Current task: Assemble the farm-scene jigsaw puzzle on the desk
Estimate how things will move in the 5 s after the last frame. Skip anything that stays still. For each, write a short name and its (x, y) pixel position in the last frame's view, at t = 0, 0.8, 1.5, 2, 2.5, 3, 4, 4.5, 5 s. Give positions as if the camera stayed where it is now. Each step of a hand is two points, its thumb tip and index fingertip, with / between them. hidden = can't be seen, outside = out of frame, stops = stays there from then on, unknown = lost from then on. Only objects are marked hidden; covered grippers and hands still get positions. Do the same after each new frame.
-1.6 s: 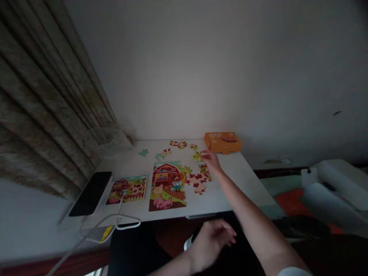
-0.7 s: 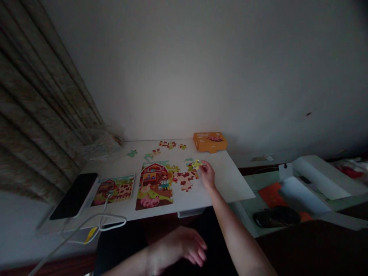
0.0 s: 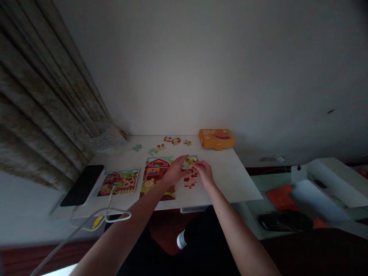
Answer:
left hand: (189, 171)/(190, 156) (185, 169)/(189, 165) (188, 177)/(190, 170) (189, 176)/(190, 170) (190, 175)/(193, 167) (173, 186)/(175, 174) (168, 186)/(172, 177) (204, 206)/(211, 192) (192, 204)/(198, 191)
right hand: (193, 162)/(195, 165) (194, 166)/(193, 162) (194, 166)/(194, 162) (195, 166)/(194, 163) (196, 166)/(194, 162) (195, 165)/(194, 163) (205, 160)/(200, 162) unknown

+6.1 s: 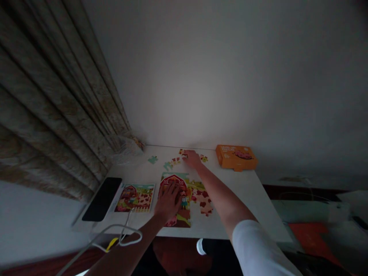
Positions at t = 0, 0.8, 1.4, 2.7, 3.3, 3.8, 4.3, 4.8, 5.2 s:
cream and brown cow puzzle piece: (183, 153) (196, 162) (222, 204) (222, 203) (222, 198) (225, 199) (228, 198) (223, 210) (220, 208)
left hand: (180, 196)/(180, 187) (181, 196)/(181, 187) (182, 195)/(181, 186) (197, 200)/(201, 192) (207, 213)/(209, 205) (206, 212)/(208, 208) (207, 215)/(209, 207) stops
right hand: (184, 158)/(184, 154) (193, 161)/(195, 163) (221, 203)/(222, 197) (226, 201)/(225, 193) (223, 196)/(222, 190) (230, 197)/(230, 191) (228, 200)/(232, 192) (224, 206)/(223, 201) (214, 202)/(213, 201)

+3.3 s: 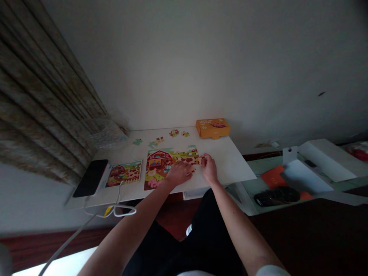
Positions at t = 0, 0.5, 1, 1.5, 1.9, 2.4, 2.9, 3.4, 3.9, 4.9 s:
cream and brown cow puzzle piece: (201, 159) (203, 159) (205, 157) (202, 167) (200, 167) stops
left hand: (190, 173)/(191, 168) (189, 173)/(191, 170) (190, 175)/(191, 168) (189, 175)/(191, 170) (189, 175)/(191, 170) (190, 175)/(191, 170) (189, 175)/(192, 169) (190, 175)/(192, 170) (189, 175)/(191, 171) (158, 142)/(159, 136)
right hand: (203, 158)/(202, 155) (207, 157)/(208, 154) (205, 159)/(210, 154) (203, 164)/(203, 162) (196, 164)/(195, 164) (196, 170)/(194, 165) (196, 171)/(193, 165) (195, 171)/(192, 165) (197, 162)/(195, 161) (194, 153)/(195, 148)

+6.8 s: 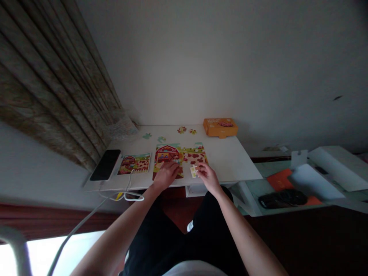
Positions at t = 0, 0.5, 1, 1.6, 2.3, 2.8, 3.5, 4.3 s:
left hand: (178, 169)/(181, 167) (178, 177)/(181, 169) (179, 177)/(180, 170) (185, 178)/(188, 172) (195, 176)/(199, 172) (196, 177)/(201, 170) (196, 178)/(202, 171) (181, 173)/(181, 164)
right hand: (196, 171)/(196, 165) (198, 172)/(194, 168) (192, 171)/(186, 167) (200, 172)/(195, 167) (203, 164)/(200, 163) (203, 164)/(200, 163) (204, 164)/(200, 163) (180, 135)/(184, 132)

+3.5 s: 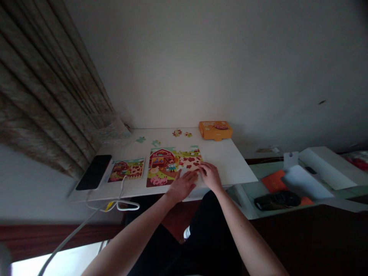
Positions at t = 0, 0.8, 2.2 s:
fence-patterned corner puzzle piece: (177, 134) (176, 134) (204, 177)
left hand: (192, 183)/(198, 176) (177, 178)/(177, 169) (176, 177)/(177, 168)
right hand: (200, 168)/(196, 167) (175, 138)/(179, 136) (204, 180)/(199, 177)

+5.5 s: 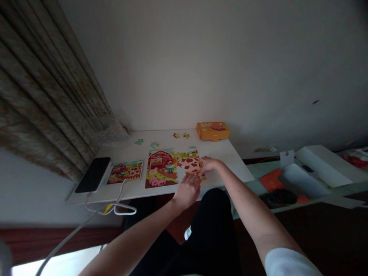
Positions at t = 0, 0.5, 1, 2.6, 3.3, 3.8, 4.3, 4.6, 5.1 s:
yellow and brown edge puzzle piece: (177, 136) (177, 136) (177, 136) (182, 147) (184, 177) stops
left hand: (199, 188)/(204, 184) (198, 186)/(200, 175) (172, 170)/(172, 161) (169, 171)/(171, 162) (168, 171)/(171, 163) (174, 176)/(177, 173) (187, 193)/(188, 179) (187, 193)/(188, 180) (165, 161)/(165, 154)
right hand: (200, 177)/(197, 164) (201, 176)/(198, 165) (200, 171)/(201, 166) (180, 150)/(180, 144) (181, 178)/(180, 174) (195, 164)/(194, 161) stops

